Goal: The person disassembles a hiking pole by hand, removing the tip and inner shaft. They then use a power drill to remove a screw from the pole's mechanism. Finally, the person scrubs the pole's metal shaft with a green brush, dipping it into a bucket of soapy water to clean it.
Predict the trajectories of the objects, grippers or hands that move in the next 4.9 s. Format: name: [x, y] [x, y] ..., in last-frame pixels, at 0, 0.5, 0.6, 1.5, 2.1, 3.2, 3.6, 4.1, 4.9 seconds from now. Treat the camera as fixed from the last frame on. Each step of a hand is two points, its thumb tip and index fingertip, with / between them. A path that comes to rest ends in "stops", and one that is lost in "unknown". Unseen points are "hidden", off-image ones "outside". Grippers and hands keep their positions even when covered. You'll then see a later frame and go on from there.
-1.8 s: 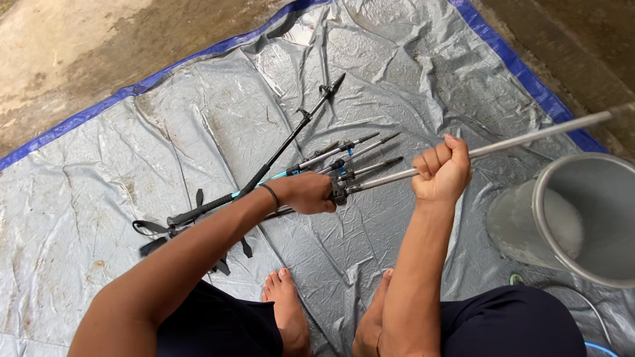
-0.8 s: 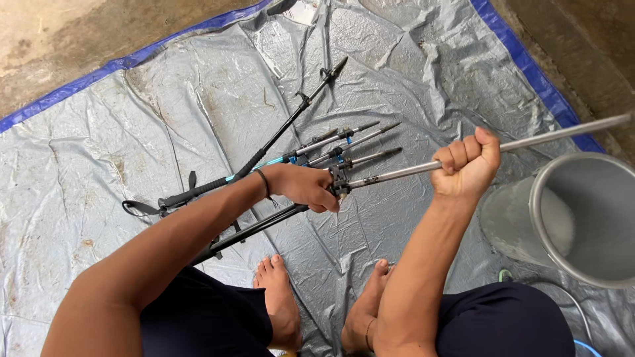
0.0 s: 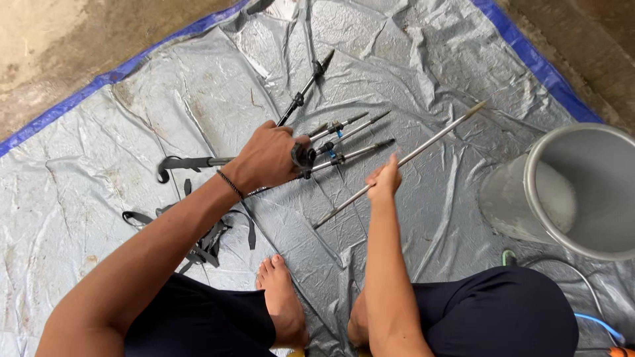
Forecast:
silver pole shaft with pointed tip: [400, 165] [362, 199] [362, 198] [356, 203] stops
silver pole shaft with black clamp: [302, 156] [325, 219] [328, 227] [339, 76] [360, 128] [355, 133] [340, 117] [343, 120] [355, 154]
black pole handle section with strap: [226, 161] [299, 161] [310, 168] [305, 196] [258, 186] [258, 185] [263, 187] [264, 186] [250, 214]
left hand: [302, 167]/[298, 154] [363, 194]/[333, 199] [368, 204]/[337, 208] [339, 111]/[339, 100] [338, 154]/[320, 161] [332, 163]/[312, 169] [319, 151]/[307, 153] [321, 153]/[314, 147] [322, 176]/[302, 191]
right hand: [394, 152]/[387, 168] [355, 188]/[352, 195] [362, 192]/[361, 196] [325, 139]/[308, 147] [350, 128]/[340, 127] [371, 119]/[355, 132] [329, 141]/[322, 154] [328, 141]/[327, 145] [391, 121]/[374, 136]

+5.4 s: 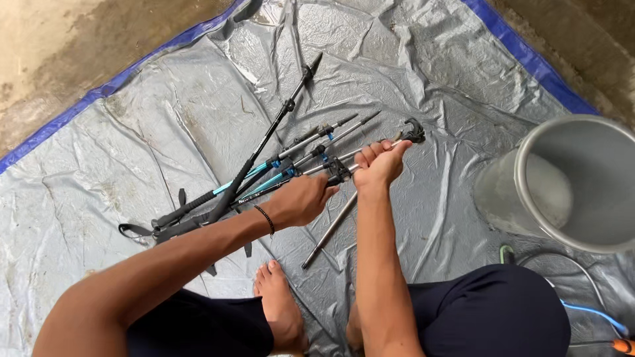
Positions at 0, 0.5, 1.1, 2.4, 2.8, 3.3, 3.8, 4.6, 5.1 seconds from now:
silver pole shaft with pointed tip: [352, 201] [352, 201] [352, 201] [352, 201] [352, 201] [352, 201] [353, 211] [379, 200] [378, 194]
silver pole shaft with black clamp: [377, 156] [399, 155] [427, 136] [320, 158] [305, 171] [329, 196] [355, 212] [378, 208] [379, 203]
black pole handle section with strap: [248, 216] [211, 208] [235, 215] [259, 178] [266, 185] [308, 202] [342, 218] [372, 204] [372, 201]
left hand: [335, 185]/[317, 195] [317, 187]/[305, 186] [320, 190]/[303, 199] [300, 139]/[292, 155] [302, 124]/[306, 143] [350, 161]/[328, 147] [319, 180]/[307, 171] [304, 190]/[296, 184] [274, 183]/[278, 155]
right hand: [410, 143]/[386, 148] [465, 137]/[442, 141] [427, 136]/[399, 141] [300, 177]/[287, 207] [288, 187]/[282, 214] [315, 189]/[320, 197] [344, 199]/[357, 207] [373, 201]/[380, 205] [369, 198]/[379, 205]

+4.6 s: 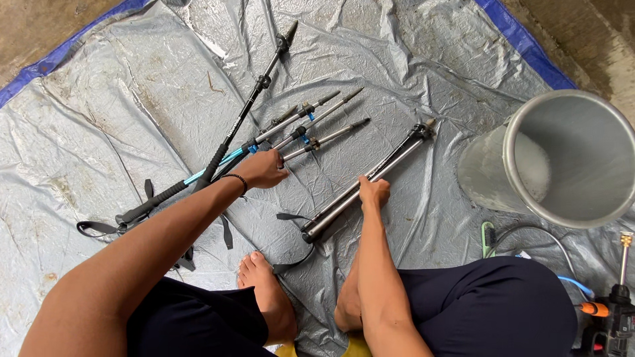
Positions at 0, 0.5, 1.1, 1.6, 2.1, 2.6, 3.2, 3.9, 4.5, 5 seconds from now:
silver pole shaft with pointed tip: [369, 181] [368, 176] [369, 181] [348, 194] [345, 196] [330, 188] [314, 198] [298, 200] [293, 199] [283, 201]
silver pole shaft with black clamp: [365, 188] [365, 181] [366, 183] [345, 198] [346, 205] [328, 194] [308, 204] [282, 209] [280, 209] [273, 209]
black pole handle section with strap: [359, 184] [359, 180] [360, 179] [337, 195] [337, 197] [319, 191] [298, 201] [274, 202] [265, 193] [267, 192]
bunch of black and blue hiking poles: [220, 167] [220, 167] [190, 149] [183, 157] stops
black cordless pressure washer gun: [615, 319] [615, 319] [615, 319] [615, 319] [615, 319] [615, 319] [624, 348] [500, 249] [355, 133] [374, 159]
left hand: [288, 174]/[278, 168] [254, 167]/[256, 135] [198, 137]/[194, 113] [323, 168]/[306, 158] [345, 215]/[329, 192] [319, 192]/[319, 187] [296, 198]/[297, 198] [279, 195]/[277, 200] [313, 195]/[300, 187] [303, 196]/[288, 187]
right hand: [361, 181]/[367, 185] [356, 178]/[366, 184] [359, 178]/[368, 186] [342, 186]/[361, 190] unknown

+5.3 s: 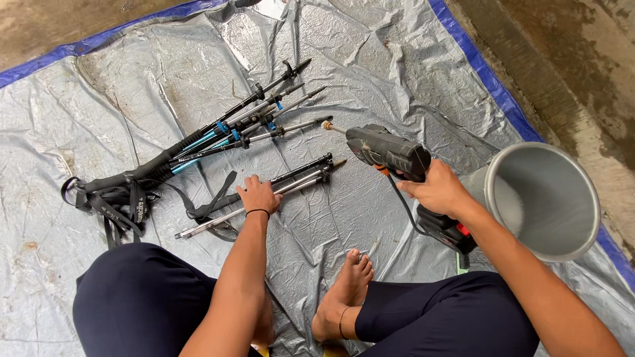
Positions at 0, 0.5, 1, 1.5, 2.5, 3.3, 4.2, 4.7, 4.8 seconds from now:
silver pole shaft with pointed tip: [263, 200] [263, 198] [264, 209] [268, 197] [277, 207] [265, 202] [258, 190] [294, 179] [296, 178]
black cordless pressure washer gun: [390, 153] [390, 170] [375, 178] [388, 173] [405, 167] [403, 173] [398, 184] [379, 196] [383, 199]
left hand: [281, 195]/[269, 189] [308, 187]/[302, 176] [309, 192]/[303, 186] [301, 172]/[298, 171] [314, 164]/[306, 172] [303, 180]/[297, 178] [285, 191]/[252, 178] [295, 191]/[300, 170] [299, 188]/[285, 169]
right hand: [402, 185]/[408, 188] [401, 190]/[415, 191] [399, 196]/[401, 198] [420, 196]/[420, 198] [428, 194]/[444, 190] [429, 196]/[442, 199] [420, 205]/[437, 208] [412, 220]/[429, 218] [413, 223]/[428, 219]

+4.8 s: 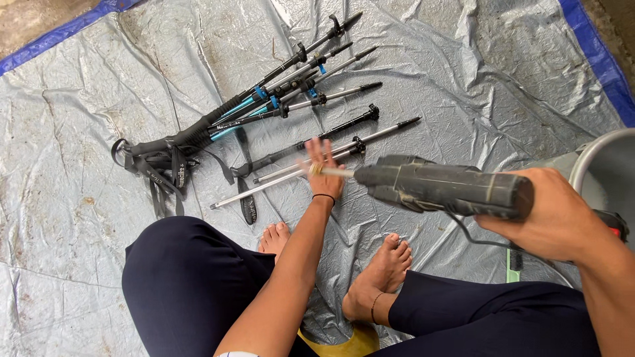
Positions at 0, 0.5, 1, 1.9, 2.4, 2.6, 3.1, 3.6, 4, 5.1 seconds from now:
silver pole shaft with pointed tip: [337, 151] [333, 153] [322, 158] [325, 162] [319, 160] [319, 160] [318, 165] [328, 169] [329, 197] [339, 202]
black cordless pressure washer gun: [443, 187] [472, 185] [547, 152] [472, 230] stops
green scrub brush: [514, 264] [514, 264] [514, 264] [511, 271] [506, 265] [498, 263] [418, 140] [415, 170] [406, 173] [378, 161]
left hand: [339, 161]/[325, 140] [369, 171]/[349, 145] [327, 164]/[324, 152] [326, 166]/[323, 152] [289, 113]/[276, 97] [302, 126]/[294, 120] [353, 154]/[348, 146] [341, 159]/[338, 166] [356, 169]/[354, 178] [370, 173]/[371, 182]
right hand: [481, 220]/[502, 219] [502, 216]/[525, 220] [557, 198]/[583, 196] [509, 271]/[518, 276] [521, 299]/[528, 281] [509, 283]/[515, 277] [416, 152]/[430, 143] [424, 178]/[421, 172] [396, 175]/[399, 181] [380, 159]/[388, 167]

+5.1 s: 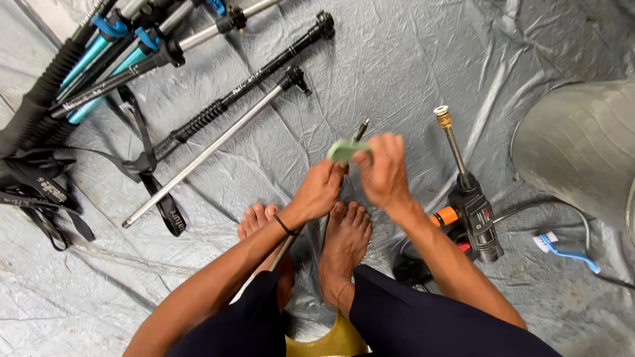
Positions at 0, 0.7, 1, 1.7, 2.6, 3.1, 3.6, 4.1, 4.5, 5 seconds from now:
silver pole shaft with pointed tip: [303, 220] [304, 228] [308, 219] [239, 231] [307, 215] [310, 213] [170, 183] [161, 143] [167, 166] [175, 160]
green scrub brush: [350, 152] [342, 162] [351, 155] [416, 101] [370, 114] [397, 142] [346, 144] [329, 153] [336, 151] [341, 133]
left hand: [340, 172]/[344, 181] [345, 168]/[339, 189] [336, 159]/[335, 186] [349, 109]/[327, 143] [338, 141]/[333, 171] [363, 161]/[351, 158] [310, 136]/[303, 132] [312, 136]/[302, 133] [316, 139]/[303, 138] [312, 138]/[303, 128]
right hand: [355, 163]/[367, 164] [353, 158]/[362, 159] [357, 160]/[365, 157] [435, 102]/[458, 121] [377, 127]/[361, 147] [404, 155]/[372, 158] [330, 159]/[338, 154] [320, 168]/[325, 167] [322, 164]/[328, 165] [327, 154]/[328, 158]

